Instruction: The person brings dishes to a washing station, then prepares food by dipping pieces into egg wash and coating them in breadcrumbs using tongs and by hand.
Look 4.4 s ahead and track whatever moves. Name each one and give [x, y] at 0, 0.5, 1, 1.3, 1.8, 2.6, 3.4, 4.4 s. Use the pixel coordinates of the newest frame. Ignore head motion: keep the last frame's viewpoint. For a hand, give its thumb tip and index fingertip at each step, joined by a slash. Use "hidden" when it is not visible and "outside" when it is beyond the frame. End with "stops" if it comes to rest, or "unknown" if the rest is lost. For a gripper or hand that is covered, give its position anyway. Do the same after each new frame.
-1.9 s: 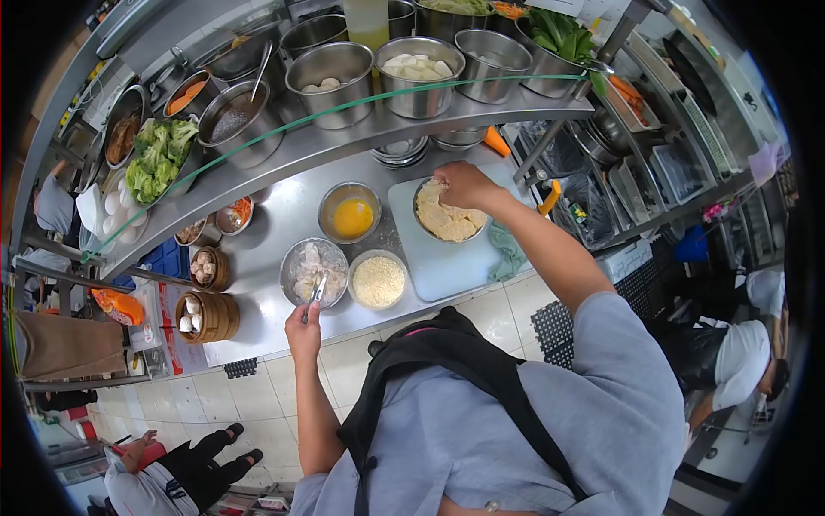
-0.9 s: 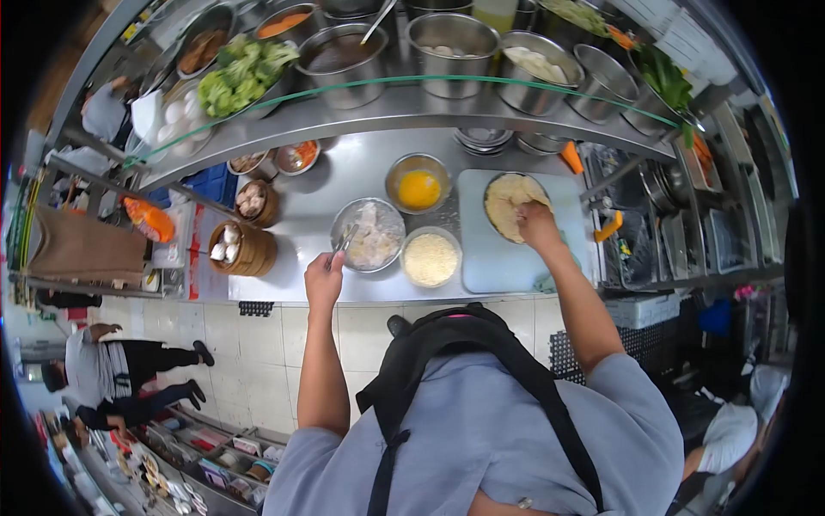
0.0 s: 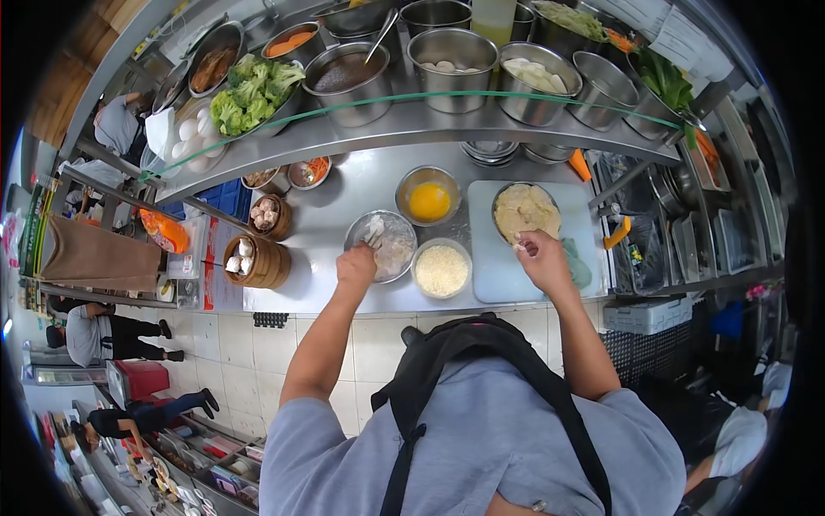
metal tongs: [370, 240] [396, 200] [420, 200] [420, 202] [419, 195] [414, 189] [425, 277] [370, 268]
pale cutlet piece: [375, 226] [411, 187] [431, 194] [431, 200] [431, 198] [430, 178] [444, 271] [430, 270]
left hand: [372, 254]/[362, 252] [387, 212]/[379, 216] [417, 201]/[410, 210] [424, 197]/[405, 199] [411, 197]/[403, 204] [410, 200]/[401, 207] [421, 282]/[411, 291] [370, 277]/[364, 289]
right hand: [522, 249]/[522, 238] [522, 250]/[522, 239] [532, 264]/[532, 255] [524, 262]/[522, 253] [486, 268]/[481, 255] [443, 268]/[433, 259] [468, 240]/[463, 233] [438, 274]/[436, 262]

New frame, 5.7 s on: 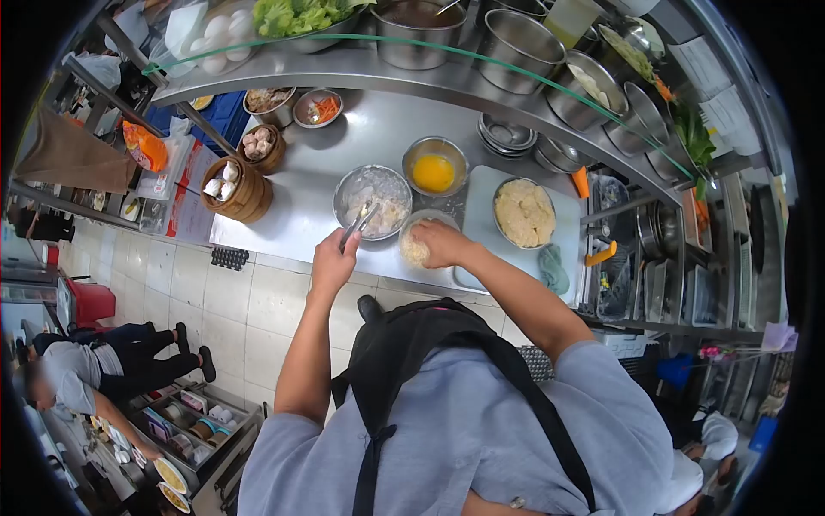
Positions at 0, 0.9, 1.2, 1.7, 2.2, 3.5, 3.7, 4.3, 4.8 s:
right hand: [428, 263]/[415, 241] [441, 227]/[440, 215] [429, 226]/[429, 225] [435, 226]/[435, 216] [443, 227]/[442, 219] [425, 243]/[427, 240] [427, 242]/[424, 235] [437, 232]/[438, 221] [426, 248]/[427, 240]

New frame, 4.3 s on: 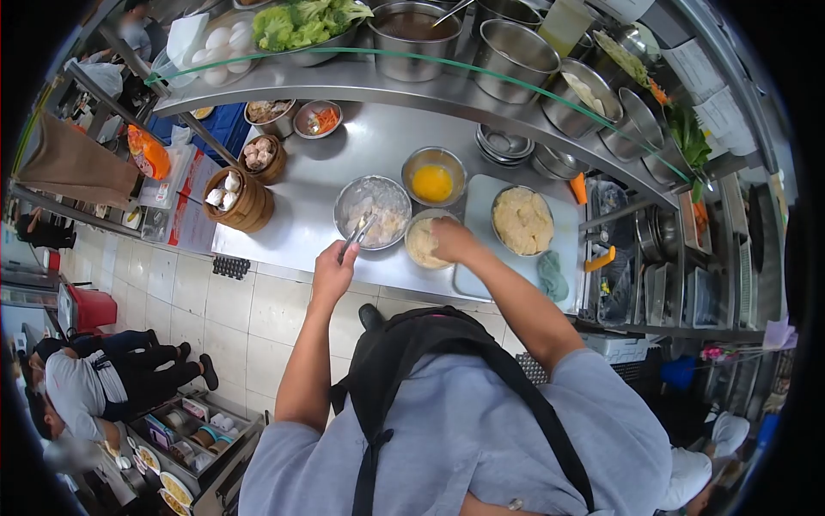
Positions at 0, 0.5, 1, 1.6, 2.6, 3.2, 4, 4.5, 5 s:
metal tongs: [357, 233] [360, 230] [351, 238] [353, 236] [356, 232] [355, 235] [371, 231] [381, 228] [385, 227]
pale cutlet piece: hidden hidden [432, 242] hidden hidden hidden [418, 243] [506, 209] [535, 213]
right hand: [436, 241]/[437, 230] [426, 257]/[426, 249] [439, 232]/[439, 220] [430, 242]/[431, 230] [424, 251]/[424, 244] [426, 243]/[428, 240] [426, 251]/[425, 235] [514, 204]/[506, 193] [539, 210]/[536, 201]

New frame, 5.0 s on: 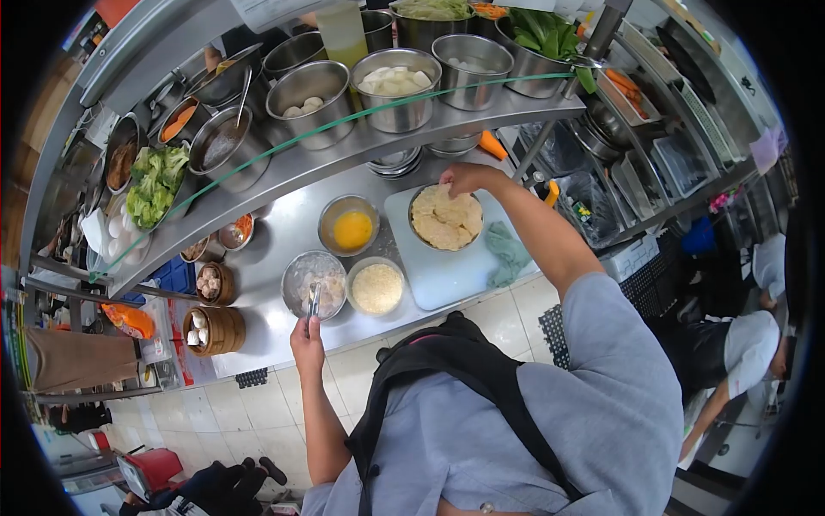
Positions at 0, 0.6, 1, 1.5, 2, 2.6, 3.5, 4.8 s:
metal tongs: [313, 303] [306, 294] hidden hidden hidden hidden [338, 272] [288, 288]
metal dish of breaded cutlets: [446, 217] [446, 217] [446, 217] [447, 217] [447, 216] [489, 193] stops
left hand: [314, 316]/[316, 328] [312, 305]/[302, 308] [375, 210]/[372, 203] [409, 163]/[407, 159] [385, 153]/[374, 148] [368, 142]/[359, 137] [438, 262]/[431, 243] [284, 302]/[278, 299]
right hand: [450, 200]/[445, 192] [452, 181]/[447, 181] [500, 223]/[497, 230] [481, 234]/[482, 238] [477, 223]/[480, 221] [513, 206]/[518, 207] [512, 261]/[513, 246] [506, 256]/[512, 242]

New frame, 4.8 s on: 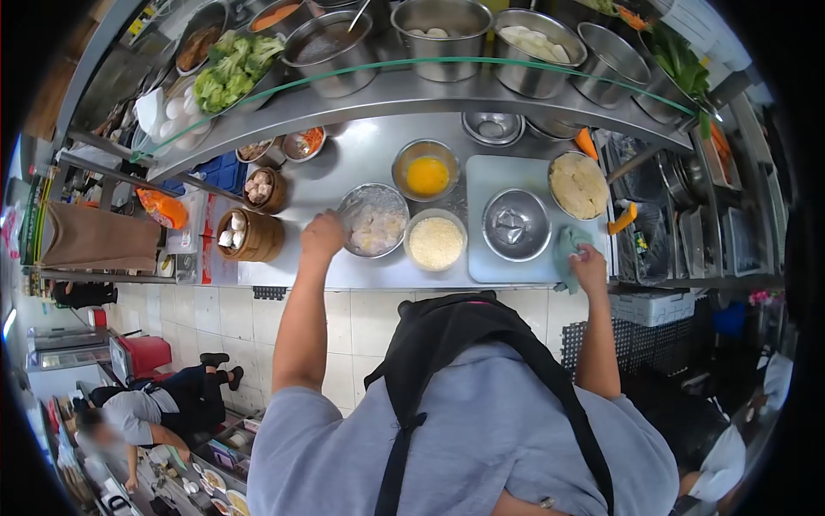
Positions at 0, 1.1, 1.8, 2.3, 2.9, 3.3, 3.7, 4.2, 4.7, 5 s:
metal tongs: [348, 214] [356, 225] [345, 199] [427, 178] [420, 174] [428, 181] [418, 153] [415, 161] [414, 179] [409, 206]
pale cutlet piece: hidden [371, 218] [367, 192] [432, 175] [424, 178] [431, 183] [423, 161] [427, 157] [421, 170] [428, 199]
left hand: [336, 228]/[330, 222] [349, 231]/[332, 229] [337, 207]/[333, 205] [416, 188]/[413, 188] [408, 177]/[396, 174] [418, 178]/[410, 186] [399, 157]/[388, 154] [400, 168]/[391, 173] [403, 186]/[395, 190] [393, 210]/[385, 215]
right hand: [570, 258]/[579, 246] [562, 266]/[563, 258] [566, 265]/[567, 258] [570, 269]/[571, 261] unknown

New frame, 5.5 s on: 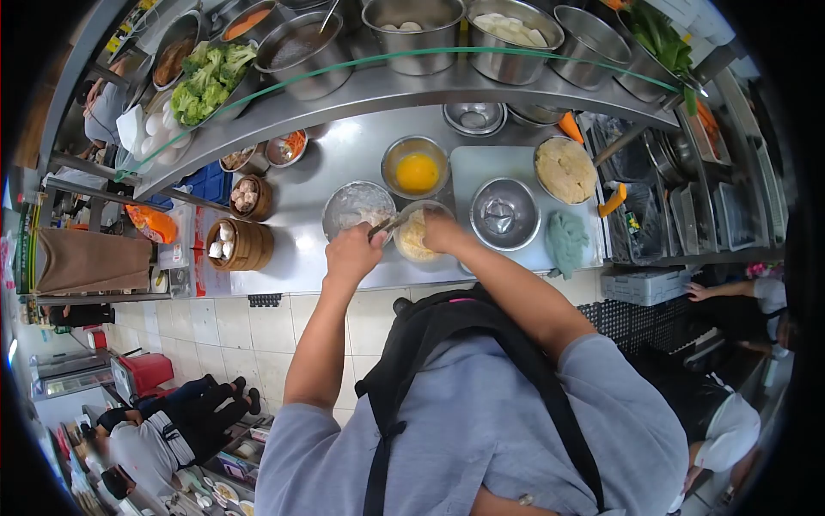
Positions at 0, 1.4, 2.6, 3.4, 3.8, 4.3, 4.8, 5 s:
metal tongs: [385, 226] [396, 168] [331, 223] [328, 230] [328, 232] stops
left hand: [382, 234]/[370, 236] [391, 173]/[381, 174] [334, 231]/[330, 234] [328, 238]/[326, 241] [328, 243]/[326, 244] stops
right hand: [424, 235]/[422, 213] [425, 249]/[421, 235] [418, 251]/[415, 232] [417, 252]/[410, 239] [421, 237]/[417, 226] [412, 243]/[412, 240] [413, 247]/[407, 225] [416, 234]/[414, 219]

